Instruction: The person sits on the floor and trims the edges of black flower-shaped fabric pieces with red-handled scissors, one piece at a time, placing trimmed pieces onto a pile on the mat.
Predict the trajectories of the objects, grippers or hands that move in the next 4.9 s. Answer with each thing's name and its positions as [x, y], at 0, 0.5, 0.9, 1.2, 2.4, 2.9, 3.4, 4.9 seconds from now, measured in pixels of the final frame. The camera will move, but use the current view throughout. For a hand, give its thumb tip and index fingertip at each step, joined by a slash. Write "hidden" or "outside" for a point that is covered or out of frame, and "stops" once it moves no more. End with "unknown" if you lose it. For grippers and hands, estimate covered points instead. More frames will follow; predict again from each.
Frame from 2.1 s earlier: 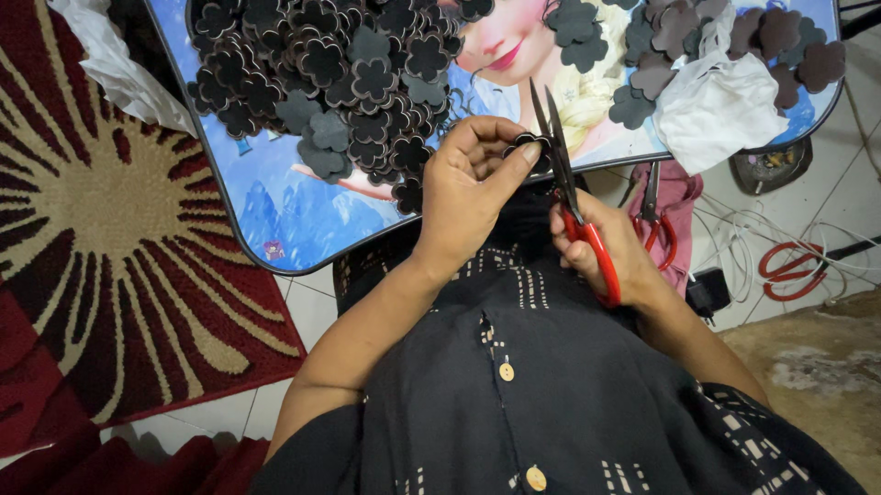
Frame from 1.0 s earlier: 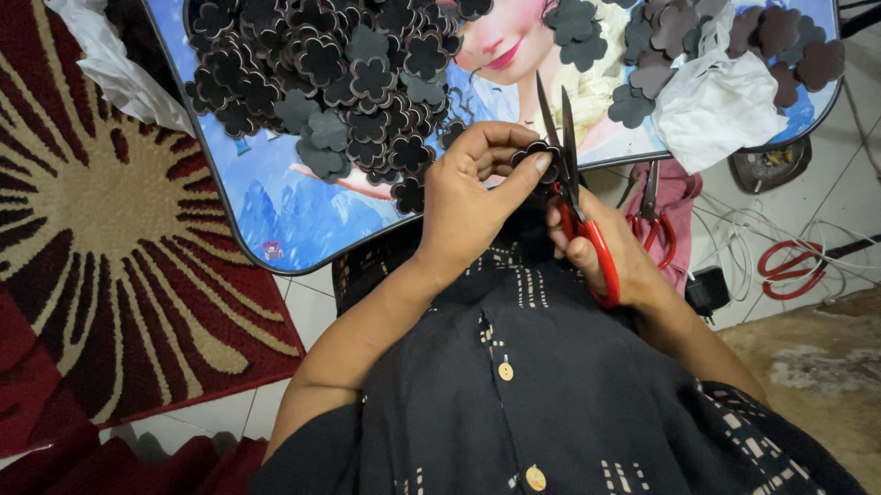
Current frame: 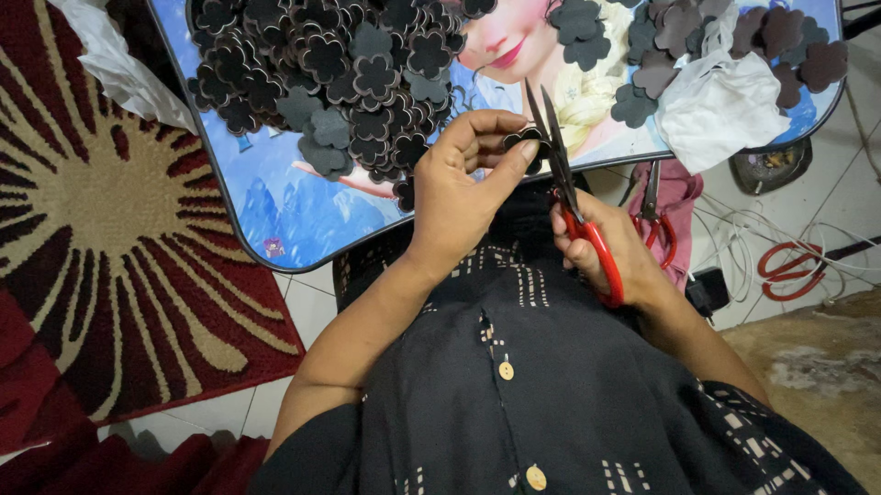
left hand: [528, 148]/[521, 124] [525, 146]/[513, 117] [521, 145]/[509, 116] [520, 144]/[504, 114] [531, 152]/[517, 113] [542, 161]/[530, 129] stops
right hand: [572, 250]/[561, 235] [569, 249]/[562, 238] [568, 250]/[566, 238] [565, 252]/[569, 240] [569, 247]/[542, 211] [569, 242]/[552, 217] [570, 244]/[556, 218] [570, 246]/[567, 231]

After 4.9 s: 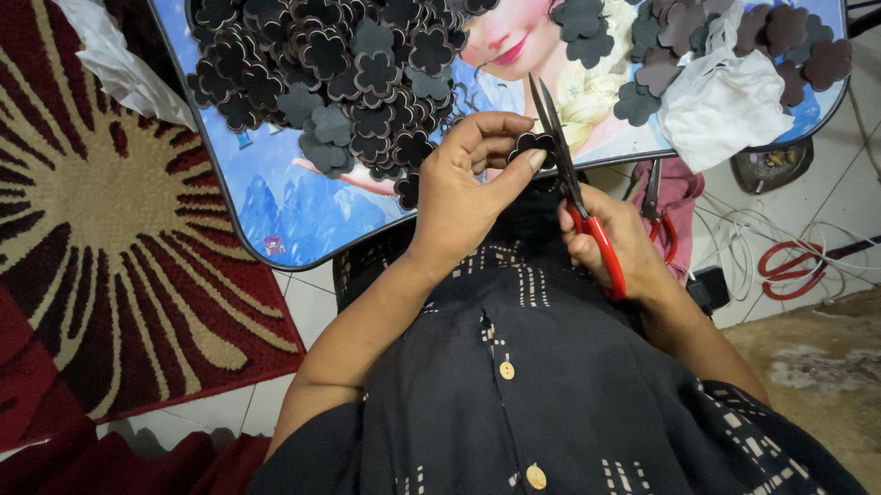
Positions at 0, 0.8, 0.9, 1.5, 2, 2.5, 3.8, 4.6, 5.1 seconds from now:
red-handled scissors: [574, 197] [569, 197] [571, 196] [597, 173] [594, 172] [580, 180] [573, 198] [574, 197] [605, 176]
black fabric flower piece: [533, 150] [527, 143] [527, 144] [480, 69] [477, 73] [487, 110] [546, 160] [531, 156] [540, 89]
left hand: [537, 158]/[527, 124] [530, 152]/[519, 115] [531, 150]/[520, 118] [490, 113]/[442, 42] [490, 116]/[442, 46] [489, 117]/[450, 57] [543, 158]/[533, 140] [535, 155]/[524, 134] [538, 79]/[535, 58]
right hand: [571, 245]/[568, 229] [572, 246]/[552, 221] [571, 244]/[554, 219] [608, 215]/[569, 201] [599, 216]/[566, 201] [580, 221]/[556, 206] [574, 248]/[555, 218] [570, 246]/[574, 229] [608, 211]/[581, 208]

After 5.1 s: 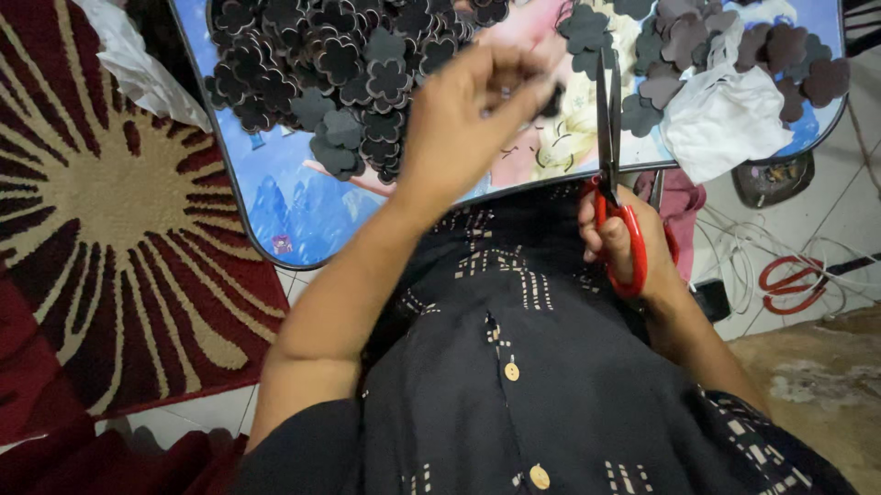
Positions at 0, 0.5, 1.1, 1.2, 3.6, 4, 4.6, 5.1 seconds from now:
red-handled scissors: [608, 186] [609, 181] [598, 188] [595, 189] [583, 192] [583, 193] [570, 195] [564, 195]
black fabric flower piece: hidden hidden hidden hidden [453, 47] [453, 47] [453, 47] [456, 69]
right hand: [610, 220]/[584, 217] [613, 220]/[586, 216] [602, 220]/[578, 217] [598, 224]/[575, 219] [581, 230]/[567, 225] [579, 231]/[568, 226] [562, 235]/[559, 229] [557, 234]/[554, 227]

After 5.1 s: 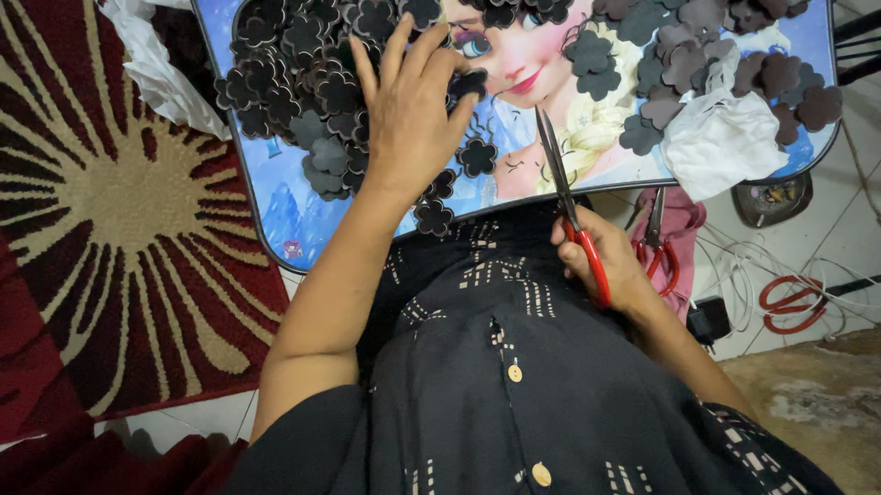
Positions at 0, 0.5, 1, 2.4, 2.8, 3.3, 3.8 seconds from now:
red-handled scissors: [567, 209] [569, 212] [561, 216] [564, 222] [580, 210] [571, 213] [662, 176]
black fabric flower piece: [467, 87] [531, 162] [533, 183] [534, 182] [522, 171] [532, 170] [543, 175]
left hand: [471, 97]/[462, 71] [526, 170]/[526, 143] [531, 190]/[531, 165] [530, 192]/[527, 168] [521, 178]/[512, 140] [524, 170]/[517, 157] [530, 176]/[519, 166]
right hand: [560, 247]/[557, 240] [563, 260]/[547, 231] [561, 266]/[539, 229] [563, 269]/[562, 253] [574, 257]/[564, 242] [573, 257]/[544, 230] [578, 197]/[596, 182]

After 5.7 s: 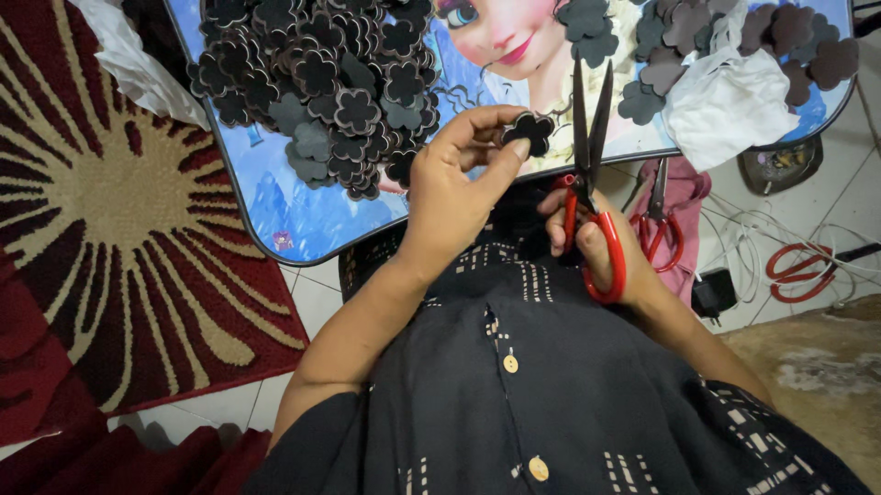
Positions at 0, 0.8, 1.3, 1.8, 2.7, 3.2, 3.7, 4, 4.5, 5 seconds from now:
red-handled scissors: [585, 190] [585, 186] [581, 185] [579, 183] [586, 187] [572, 192] [568, 201] stops
black fabric flower piece: hidden hidden hidden hidden [506, 132] [517, 133] [528, 148] [538, 154] [535, 155] [527, 154]
small bunch of black fabric flowers: hidden hidden hidden [457, 19] [504, 55] stops
left hand: [525, 142]/[522, 110] outside outside [472, 62]/[452, 11] [514, 138]/[527, 114] [512, 144]/[503, 89] [525, 157]/[510, 133] [534, 161]/[521, 135] [531, 162]/[519, 136] [525, 159]/[515, 133]
right hand: [586, 232]/[548, 207] [585, 219]/[548, 203] [580, 215]/[547, 203] [581, 215]/[546, 201] [584, 223]/[551, 197] [568, 232]/[542, 205] [562, 245]/[532, 205] [563, 245]/[541, 217] [565, 244]/[548, 225] [564, 247]/[554, 231]

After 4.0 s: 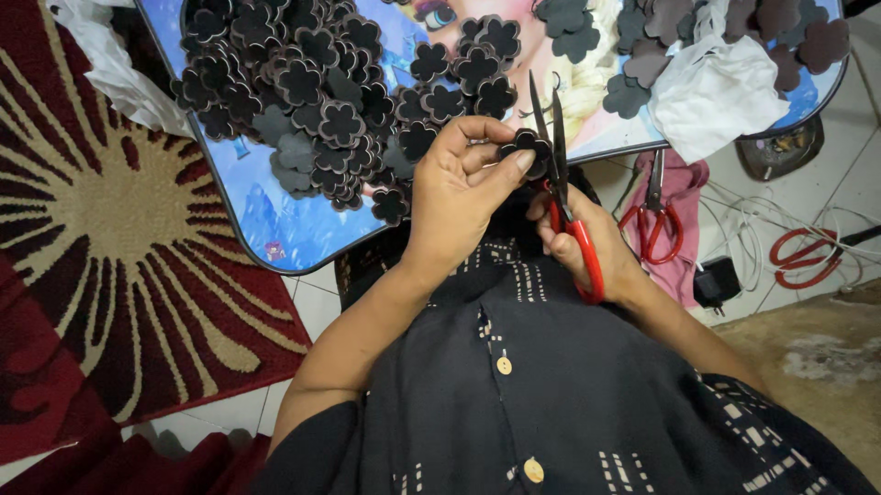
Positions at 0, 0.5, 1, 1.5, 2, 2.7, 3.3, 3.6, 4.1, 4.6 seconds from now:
black fabric flower piece: [526, 153] [523, 153] [515, 152] [506, 150] [500, 149] [495, 145] [511, 156] [521, 163] stops
left hand: [522, 160]/[508, 134] [520, 160]/[506, 134] [513, 158]/[502, 132] [502, 158]/[497, 126] [498, 152]/[491, 118] [491, 148]/[480, 114] [507, 155]/[499, 122] [517, 160]/[513, 127] [521, 166]/[521, 145] [522, 164]/[517, 143]
right hand: [555, 243]/[535, 214] [557, 242]/[542, 222] [557, 245]/[548, 227] [551, 246]/[555, 233] [550, 247]/[558, 235] [551, 248]/[564, 241] [557, 244]/[533, 222] [559, 241]/[528, 217] [559, 244]/[534, 216] [557, 245]/[542, 221]

